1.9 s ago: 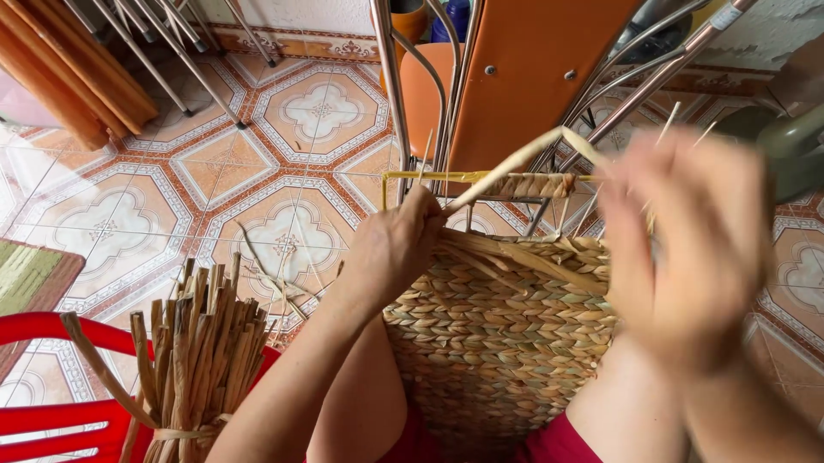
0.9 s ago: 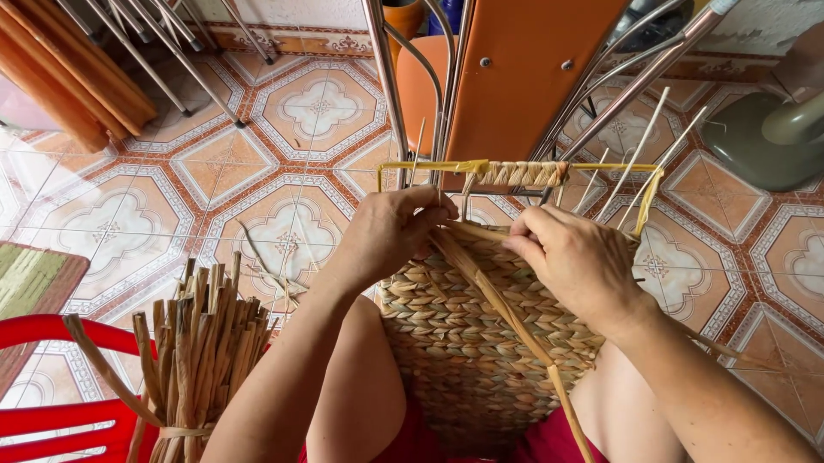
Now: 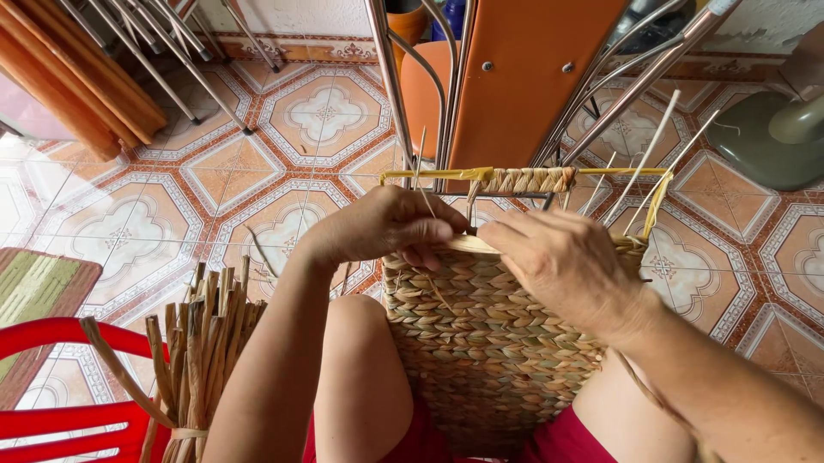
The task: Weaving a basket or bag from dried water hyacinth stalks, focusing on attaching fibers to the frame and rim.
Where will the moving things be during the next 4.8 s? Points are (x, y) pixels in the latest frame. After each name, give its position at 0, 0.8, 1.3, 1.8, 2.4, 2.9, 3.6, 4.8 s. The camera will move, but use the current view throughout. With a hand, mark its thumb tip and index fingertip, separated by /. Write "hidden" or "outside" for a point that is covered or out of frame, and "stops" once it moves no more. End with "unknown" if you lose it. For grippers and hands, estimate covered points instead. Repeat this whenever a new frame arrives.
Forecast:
thick pale water hyacinth stalk: (471, 243) (427, 98) (424, 85) (301, 128) (350, 176) (389, 191) (424, 191) (682, 256)
thin brownish water hyacinth stalk: (637, 379) (583, 351) (557, 337) (558, 363) (546, 337) (545, 333) (547, 329) (554, 339)
left hand: (447, 226)/(460, 221) (462, 245)/(455, 242) (456, 210)/(457, 210) (463, 217)/(469, 216) (462, 214)/(460, 214) (464, 216)/(467, 216) (460, 220)/(464, 210) (443, 214)/(441, 197)
right hand: (499, 237)/(488, 235) (453, 217)/(457, 202) (497, 205)/(490, 215) (496, 210)/(500, 209) (509, 206)/(517, 208) (530, 217)/(542, 219) (528, 215)/(519, 206) (731, 249)/(716, 248)

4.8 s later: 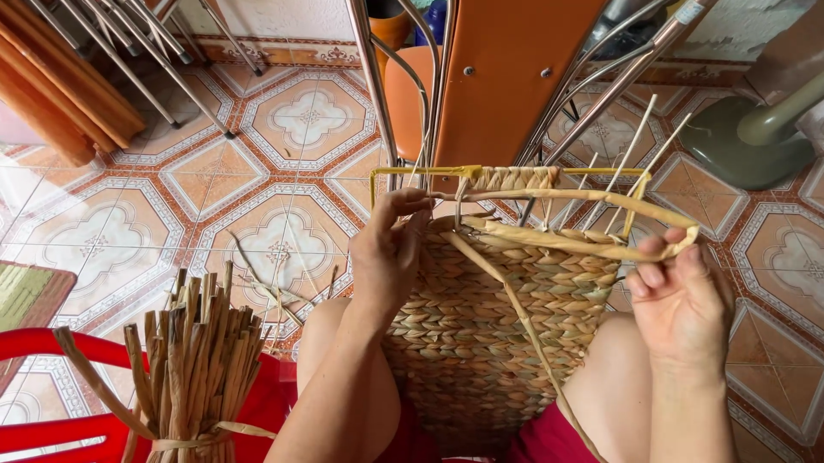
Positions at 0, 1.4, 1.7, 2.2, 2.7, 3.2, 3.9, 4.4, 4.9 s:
thick pale water hyacinth stalk: (650, 255) (338, 100) (266, 288) (333, 331) (368, 351) (416, 350) (446, 343) stops
thin brownish water hyacinth stalk: (532, 334) (529, 345) (531, 360) (553, 360) (452, 219) (475, 214) (516, 203) (447, 190) (281, 333)
left hand: (426, 217)/(424, 201) (454, 222)/(454, 211) (452, 229)/(448, 201) (451, 228)/(447, 217) (449, 232)/(448, 221) (448, 232)/(440, 209) (433, 223)/(416, 218) (430, 250)/(417, 234) (342, 310)/(339, 337)
right hand: (695, 248)/(680, 246) (473, 221)/(476, 217) (464, 225)/(470, 225) (471, 263)/(488, 257) (481, 208)/(482, 221) (469, 230)/(449, 214) (459, 230)/(459, 212) (453, 229)/(454, 213) (446, 232)/(434, 228)

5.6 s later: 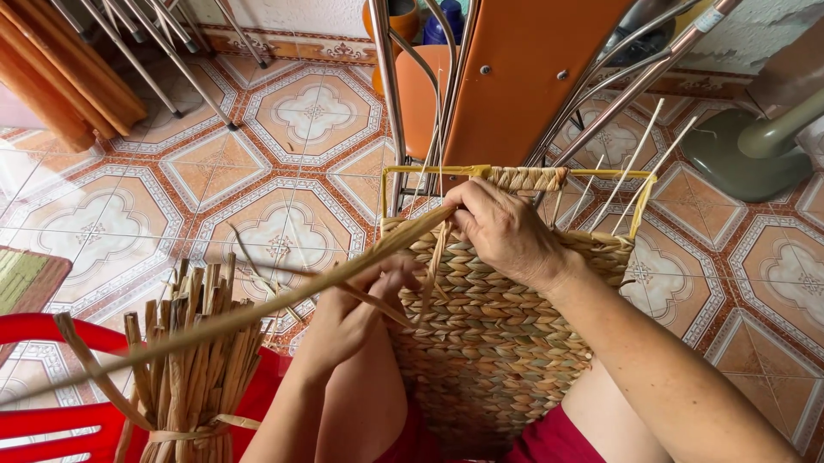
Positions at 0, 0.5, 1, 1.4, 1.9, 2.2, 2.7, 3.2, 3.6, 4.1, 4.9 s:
thick pale water hyacinth stalk: (283, 301) (329, 101) (291, 268) (266, 275) (257, 280) (219, 310) (186, 401) (347, 362) (342, 352) (210, 334) (240, 189)
thin brownish water hyacinth stalk: (348, 289) (359, 371) (362, 370) (362, 360) (354, 266) (350, 210) (396, 259) (317, 231) (348, 241) hidden hidden
left hand: (395, 276)/(413, 266) (443, 225)/(446, 223) (408, 234)/(390, 218) (411, 248)/(387, 216) (412, 230)/(409, 226) (350, 205)/(374, 213) (432, 222)/(420, 214) (384, 229)/(367, 214) (336, 236)/(330, 229) (390, 249)/(395, 218) (363, 222)/(351, 232)
right hand: (453, 215)/(452, 212) (456, 204)/(458, 197) (436, 222)/(437, 209) (440, 203)/(446, 199) (426, 234)/(421, 210) (419, 215)/(425, 212) (439, 212)/(438, 206) (424, 218)/(421, 210) (414, 206)/(419, 202) (411, 234)/(405, 217) (407, 218)/(412, 213)

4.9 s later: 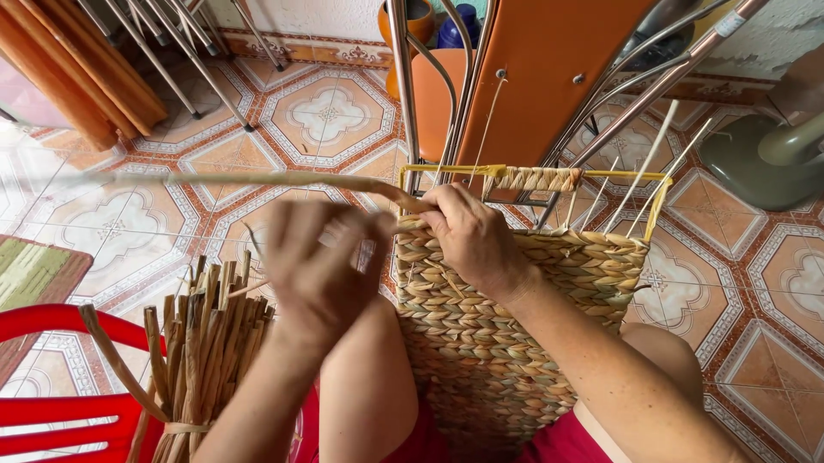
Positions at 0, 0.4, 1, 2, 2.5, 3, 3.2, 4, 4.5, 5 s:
thick pale water hyacinth stalk: (264, 179) (236, 104) (298, 212) (274, 265) hidden hidden hidden (395, 230) (391, 241) (381, 249)
thin brownish water hyacinth stalk: hidden hidden (384, 249) (259, 290) (256, 273) (246, 250) (382, 214) (402, 170) (449, 151) (381, 174)
left hand: (384, 209)/(371, 219) (421, 198)/(429, 201) (396, 221)/(373, 203) (398, 224)/(394, 211) (394, 218)/(382, 212) (379, 218)/(366, 218) (368, 215)/(363, 203) (397, 190)/(413, 183) (380, 184)/(393, 189) (339, 187)/(352, 185)
right hand: (422, 212)/(427, 208) (437, 204)/(440, 194) (411, 208)/(413, 205) (408, 173)/(424, 172) (411, 159)/(426, 163) (437, 168)/(440, 160) (398, 227)/(392, 198) (412, 216)/(408, 186) (440, 209)/(431, 199) (430, 179)/(424, 174)

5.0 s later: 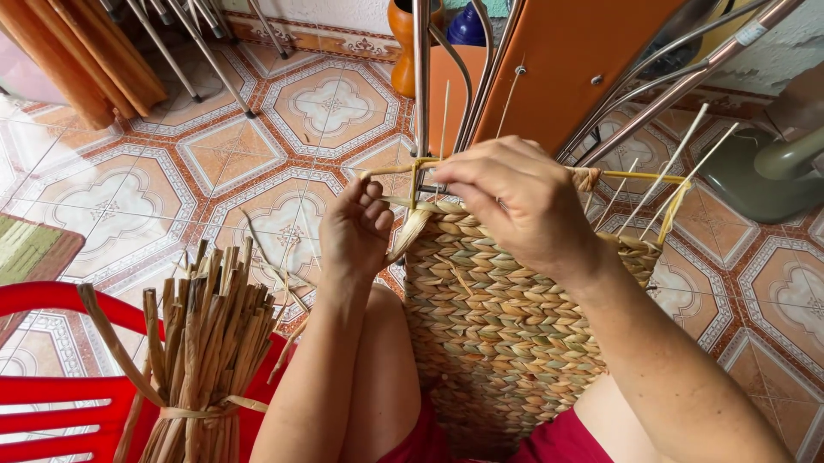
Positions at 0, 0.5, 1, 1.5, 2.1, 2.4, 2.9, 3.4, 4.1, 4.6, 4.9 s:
thick pale water hyacinth stalk: (399, 244) (399, 244) (359, 272) (257, 221) (429, 194) (431, 154) (431, 193) (463, 249) (502, 318) (479, 348) (480, 339)
thin brownish water hyacinth stalk: (399, 168) (368, 206) (303, 186) (276, 137) (285, 193) (284, 198) (300, 204) (287, 209) (326, 233) (452, 326) (466, 118)
left hand: (352, 180)/(366, 179) (318, 176)/(338, 170) (412, 282)/(389, 276) (395, 208)/(396, 196) (411, 207)/(424, 208) (415, 196)/(432, 202) (414, 202)/(433, 201) (420, 206)/(432, 209) (420, 205)/(420, 184) (421, 209)/(426, 199) (418, 194)/(422, 186)
right hand: (453, 176)/(447, 170) (398, 178)/(400, 184) (396, 205)/(411, 207) (397, 192)/(402, 186) (420, 170)/(423, 175) (464, 185)/(467, 190) (433, 190)/(450, 174) (400, 206)/(407, 190) (591, 417)/(570, 356) (473, 236)/(461, 207) (440, 195)/(450, 179)

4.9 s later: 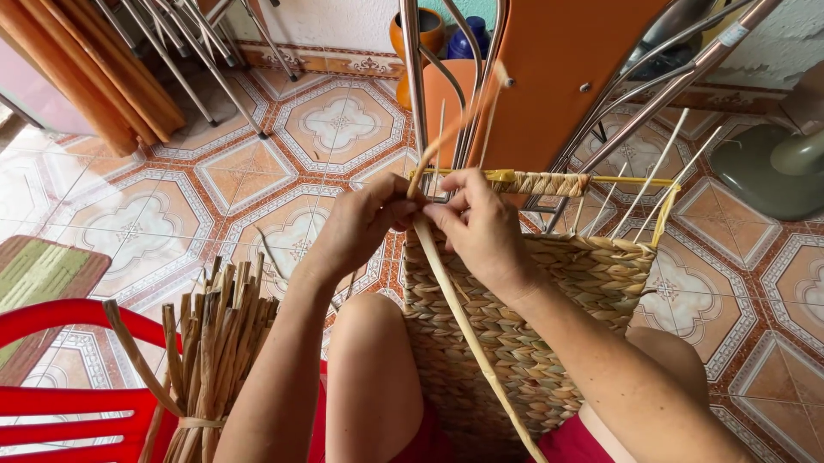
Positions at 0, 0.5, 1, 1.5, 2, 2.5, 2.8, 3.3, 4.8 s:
thick pale water hyacinth stalk: (474, 345) (481, 341) (487, 338) (487, 338) (522, 327) (519, 343) (495, 330) (486, 323) (518, 325)
thin brownish water hyacinth stalk: (451, 131) (542, 191) (479, 224) (484, 226) (516, 244) (521, 286) (502, 294) (497, 297) (515, 276)
left hand: (409, 206)/(413, 198) (430, 202)/(432, 196) (388, 191)/(395, 173) (397, 213)/(415, 217) (424, 216)/(427, 210) (431, 213)/(432, 216) (421, 217)/(427, 221) (423, 221)/(426, 222) (436, 212)/(435, 210)
right hand: (430, 206)/(439, 190) (466, 215)/(469, 191) (492, 233)/(503, 222) (493, 235)/(515, 231) (555, 266)/(557, 257) (642, 251)/(637, 243) (595, 275)/(581, 267) (593, 280)/(583, 267) unknown

